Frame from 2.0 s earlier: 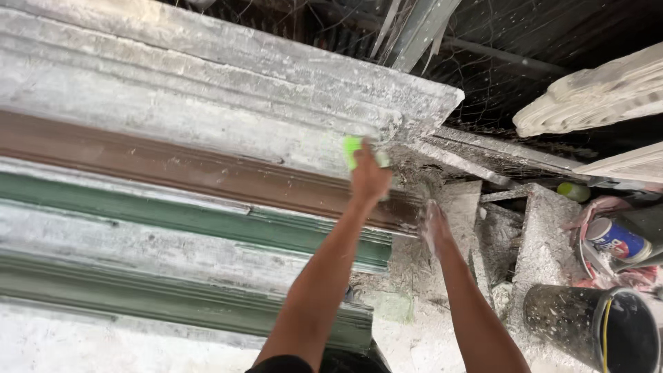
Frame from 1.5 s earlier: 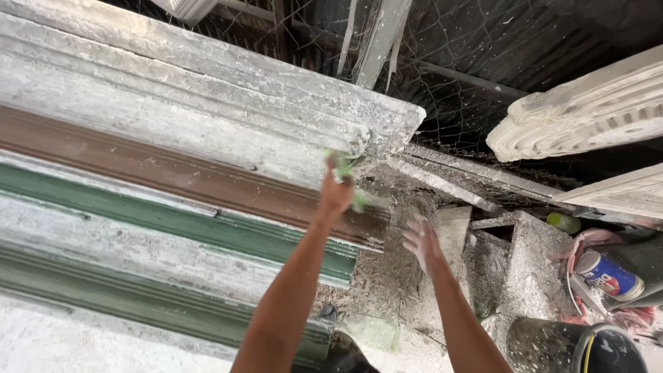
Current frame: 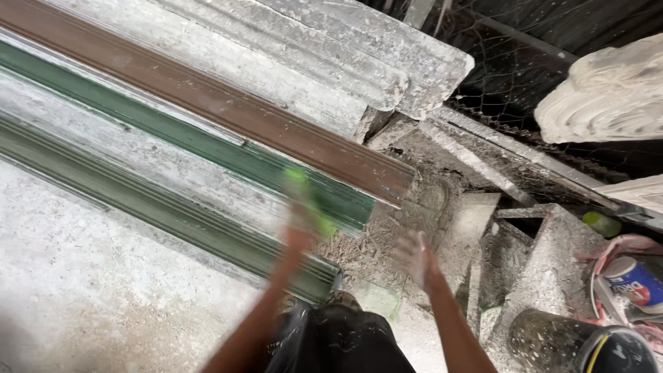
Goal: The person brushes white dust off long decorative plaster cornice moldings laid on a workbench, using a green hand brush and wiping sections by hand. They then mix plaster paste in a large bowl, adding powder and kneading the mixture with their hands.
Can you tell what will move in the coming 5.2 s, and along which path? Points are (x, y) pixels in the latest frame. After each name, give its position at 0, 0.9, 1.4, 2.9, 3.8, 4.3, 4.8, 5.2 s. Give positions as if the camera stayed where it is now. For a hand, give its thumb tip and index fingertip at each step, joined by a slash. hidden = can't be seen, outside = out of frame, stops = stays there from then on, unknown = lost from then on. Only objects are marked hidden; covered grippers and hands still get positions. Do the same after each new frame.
green hand brush: (308, 202) (352, 290) (189, 308) outside outside outside outside outside
long brown cornice mold: (212, 100) (212, 100) (212, 100) (212, 100) (212, 100) (212, 100) outside outside
left hand: (333, 220)/(310, 178) (330, 308)/(340, 269) (120, 337)/(140, 311) outside outside outside outside outside
right hand: (424, 232)/(411, 230) (407, 273)/(395, 266) (223, 259)/(214, 266) outside outside outside outside outside

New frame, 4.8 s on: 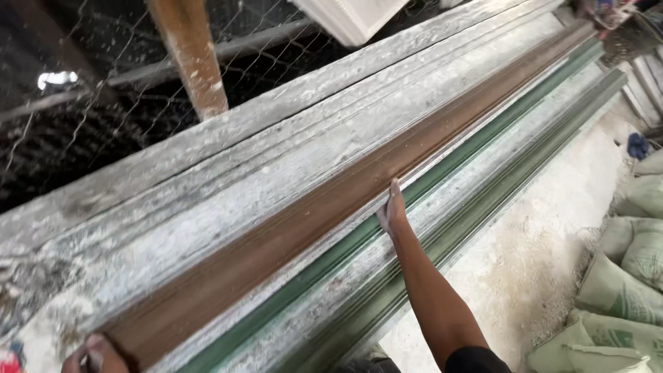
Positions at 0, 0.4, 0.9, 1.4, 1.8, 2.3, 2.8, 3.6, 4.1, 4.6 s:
long brown cornice mold: (368, 178) (345, 142) (309, 126) hidden hidden hidden hidden hidden hidden hidden
long dark green cornice mold: (368, 232) (368, 232) (368, 232) (375, 217) (384, 206) (382, 215) (372, 219) (357, 235) stops
left hand: (111, 314)/(85, 318) (56, 277)/(29, 284) (20, 262)/(39, 266) (149, 370)/outside (136, 340)/(131, 360) (118, 365)/outside (134, 350)/outside (160, 362)/outside (162, 360)/outside (167, 354)/(168, 369)
right hand: (391, 176)/(384, 185) (347, 133)/(364, 141) (326, 99)/(330, 109) (389, 214)/(399, 206) (371, 223)/(384, 216) (380, 221)/(390, 219) (365, 224)/(362, 228) (370, 293)/(380, 279) (363, 297)/(381, 280) (336, 283)/(346, 264)

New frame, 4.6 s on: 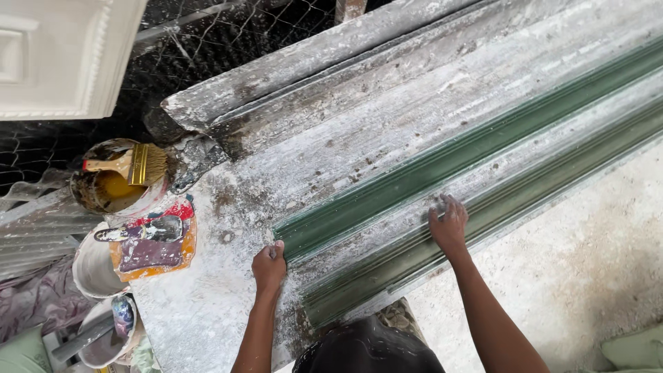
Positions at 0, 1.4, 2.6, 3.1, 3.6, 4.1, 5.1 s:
long dark green cornice mold: (466, 150) (398, 183) stops
wooden-handled paintbrush: (131, 165) (124, 164) (67, 198) (271, 278) (459, 256) (654, 173) outside
left hand: (282, 241)/(279, 255) (142, 164)/(126, 158) (77, 194)/(63, 189) (274, 285)/(264, 263) (443, 286)/(457, 260) (662, 181)/outside outside
right hand: (431, 207)/(443, 190) (281, 225)/(276, 222) (300, 214)/(295, 212) (431, 239)/(424, 232) (501, 283)/(492, 273) (597, 281)/(583, 272) outside

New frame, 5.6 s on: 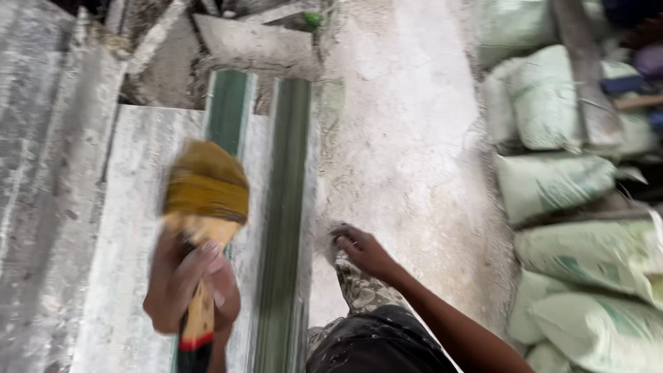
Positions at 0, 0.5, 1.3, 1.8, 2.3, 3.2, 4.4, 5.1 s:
wooden-handled paintbrush: (204, 238) (215, 71) outside outside outside outside outside outside
left hand: (220, 245)/(221, 231) (250, 86)/(243, 70) (74, 364)/(41, 358) outside outside outside outside outside
right hand: (340, 241)/(333, 236) (334, 182)/(328, 182) (290, 218)/(283, 218) outside outside outside outside outside

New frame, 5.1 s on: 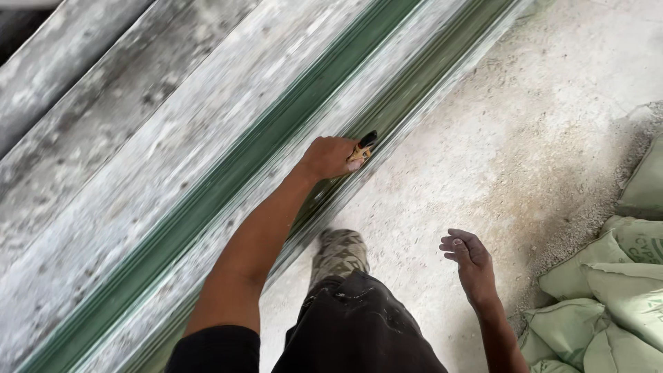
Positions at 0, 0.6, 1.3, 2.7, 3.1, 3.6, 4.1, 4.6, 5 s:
wooden-handled paintbrush: (360, 151) (504, 13) outside outside (400, 69) (294, 184) (194, 310) outside outside
left hand: (361, 162)/(357, 149) (503, 23)/(504, 12) outside outside (403, 76)/(394, 58) (291, 193)/(281, 173) (195, 313)/(183, 295) outside outside
right hand: (456, 240)/(448, 232) (539, 97)/(527, 97) outside outside outside (339, 90)/(329, 89) (220, 226)/(216, 224) (196, 281)/(196, 274) (238, 259)/(238, 251)

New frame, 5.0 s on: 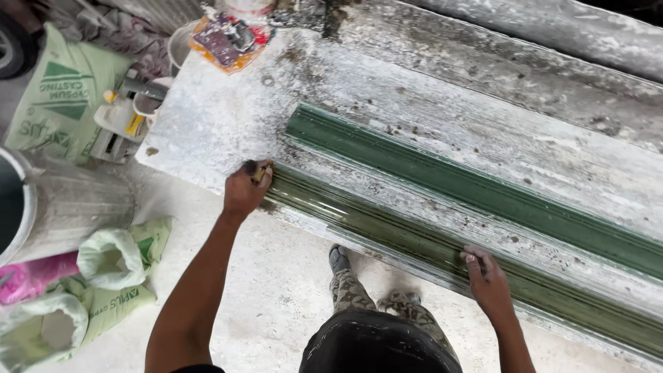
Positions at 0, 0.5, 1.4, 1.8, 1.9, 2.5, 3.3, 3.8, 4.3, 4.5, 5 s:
wooden-handled paintbrush: (258, 172) (450, 241) outside outside outside outside outside (635, 246) (466, 192) (411, 175) (315, 142)
left hand: (272, 174)/(270, 165) (465, 244)/(459, 235) outside outside outside outside outside (639, 254)/(640, 230) (470, 199)/(474, 173) (408, 182)/(417, 155) (319, 152)/(325, 123)
right hand: (468, 257)/(466, 248) (551, 341)/(546, 330) outside outside outside outside outside outside (542, 248)/(531, 243) (495, 236)/(486, 231) (461, 236)/(466, 229)

